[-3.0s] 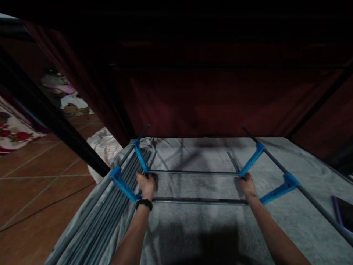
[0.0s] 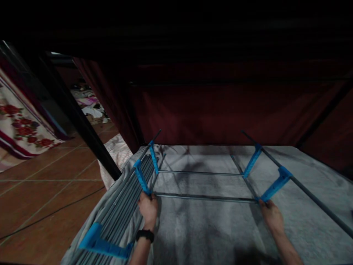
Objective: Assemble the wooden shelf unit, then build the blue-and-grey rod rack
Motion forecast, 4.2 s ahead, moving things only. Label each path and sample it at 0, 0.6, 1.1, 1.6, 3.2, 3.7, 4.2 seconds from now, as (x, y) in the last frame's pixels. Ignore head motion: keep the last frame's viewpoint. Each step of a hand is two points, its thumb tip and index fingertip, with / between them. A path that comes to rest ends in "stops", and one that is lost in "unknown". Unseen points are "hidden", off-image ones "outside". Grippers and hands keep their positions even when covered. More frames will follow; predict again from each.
blue-and-grey rod rack frame: (205, 197) (207, 206) (207, 206) (203, 206) (206, 209) (208, 212) (210, 221)
right hand: (262, 201)/(261, 202) (267, 211)/(267, 211) stops

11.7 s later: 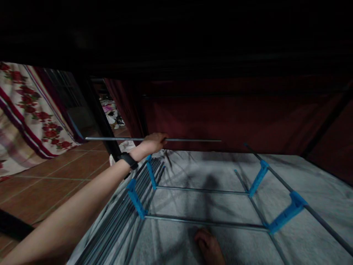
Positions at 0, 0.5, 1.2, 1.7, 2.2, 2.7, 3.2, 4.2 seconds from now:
grey metal rod: (156, 140) (188, 155) (212, 193) (212, 203) (217, 208) (215, 208) (214, 208) (205, 198)
left hand: (166, 142)/(168, 140) (191, 159)/(198, 156) (208, 198)/(210, 195) (202, 209)/(205, 202) (207, 215)/(211, 207) (204, 214)/(208, 207) (201, 214)/(208, 205) (197, 203)/(208, 200)
right hand: (200, 242)/(194, 245) (207, 233)/(201, 234) (247, 197)/(244, 194) (247, 207)/(245, 204) (255, 213)/(253, 211) (253, 214)/(252, 211) unknown

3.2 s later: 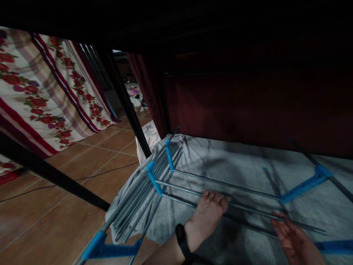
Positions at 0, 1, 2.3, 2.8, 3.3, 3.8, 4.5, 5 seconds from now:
grey metal rod: (233, 205) (224, 193) (238, 189) (239, 183) (237, 180) (237, 180) (220, 168) (216, 166)
left hand: (217, 209)/(226, 201) (214, 196)/(226, 195) (224, 191)/(231, 189) (224, 181)/(231, 180) (222, 179)/(228, 178) (223, 178)/(228, 177) (223, 172)/(229, 171) (274, 175)/(279, 173)

